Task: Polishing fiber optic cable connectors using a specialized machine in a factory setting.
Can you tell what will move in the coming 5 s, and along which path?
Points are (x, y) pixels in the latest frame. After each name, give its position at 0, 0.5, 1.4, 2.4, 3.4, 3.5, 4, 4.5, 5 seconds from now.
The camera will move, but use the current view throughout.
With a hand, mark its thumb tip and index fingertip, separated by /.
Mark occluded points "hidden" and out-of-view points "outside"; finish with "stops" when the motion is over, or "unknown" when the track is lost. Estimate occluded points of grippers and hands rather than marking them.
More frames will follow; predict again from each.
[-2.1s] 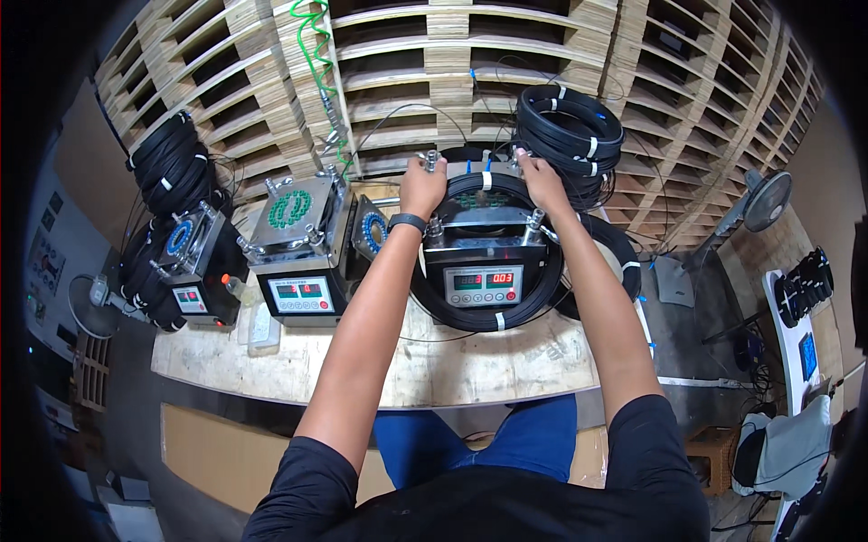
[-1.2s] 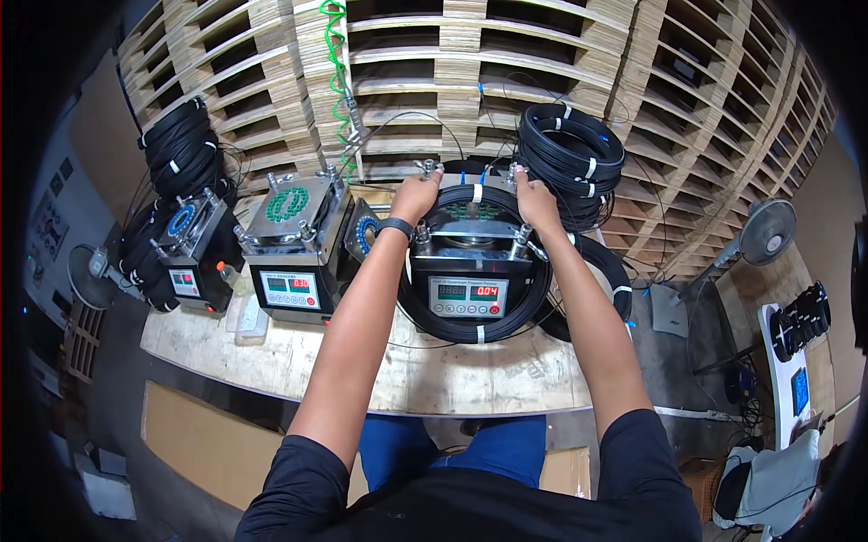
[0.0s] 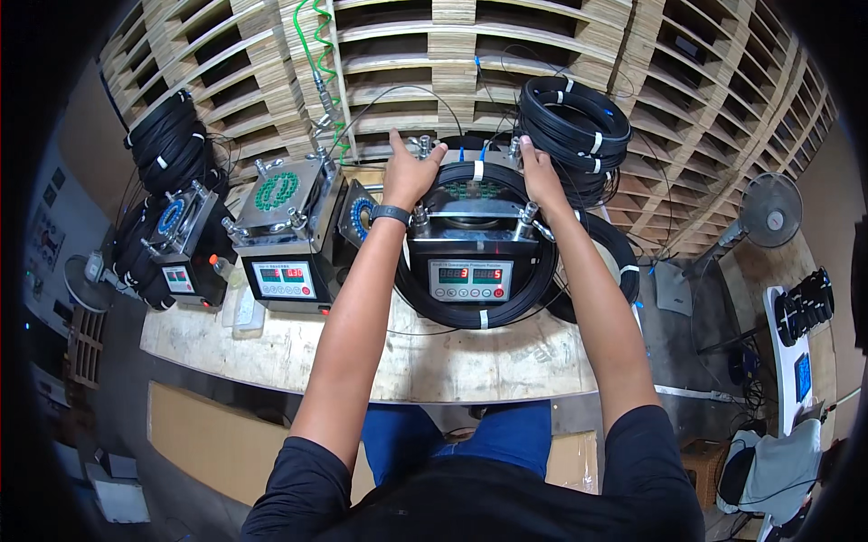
left hand: (442, 146)/(391, 134) (439, 149)/(392, 136) (430, 141)/(393, 138) (433, 144)/(408, 148) (422, 147)/(417, 153) (422, 147)/(416, 152) (423, 149)/(418, 156) (423, 148)/(418, 154) (427, 151)/(418, 163)

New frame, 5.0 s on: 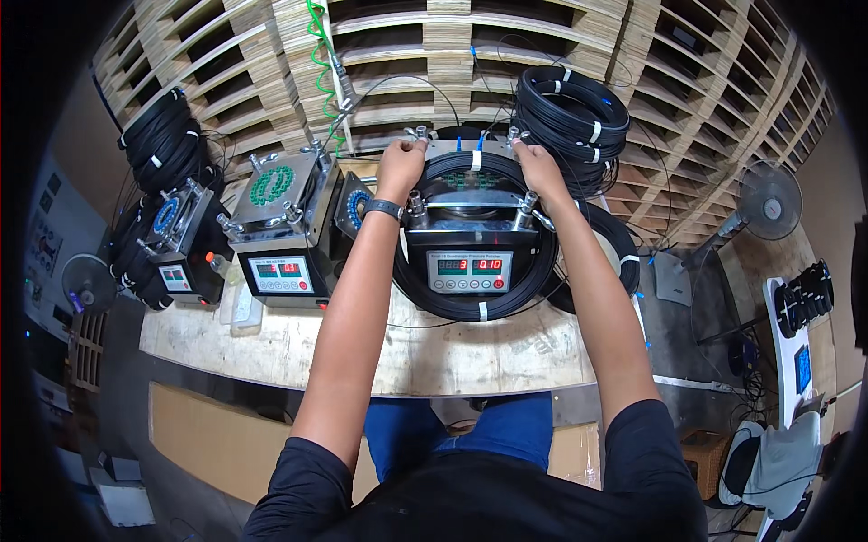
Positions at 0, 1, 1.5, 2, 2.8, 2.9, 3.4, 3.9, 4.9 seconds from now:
left hand: (423, 141)/(414, 153) (417, 131)/(416, 139) (425, 135)/(418, 141) (427, 135)/(416, 142) (428, 135)/(412, 145) (427, 134)/(412, 144) (417, 131)/(412, 138) (416, 129)/(418, 138) (415, 128)/(426, 141)
right hand: (514, 141)/(517, 157) (518, 133)/(526, 136) (504, 132)/(517, 146) (504, 132)/(519, 148) (511, 131)/(520, 146) (515, 128)/(521, 146) (520, 124)/(522, 148) (519, 122)/(514, 134) (509, 126)/(506, 135)

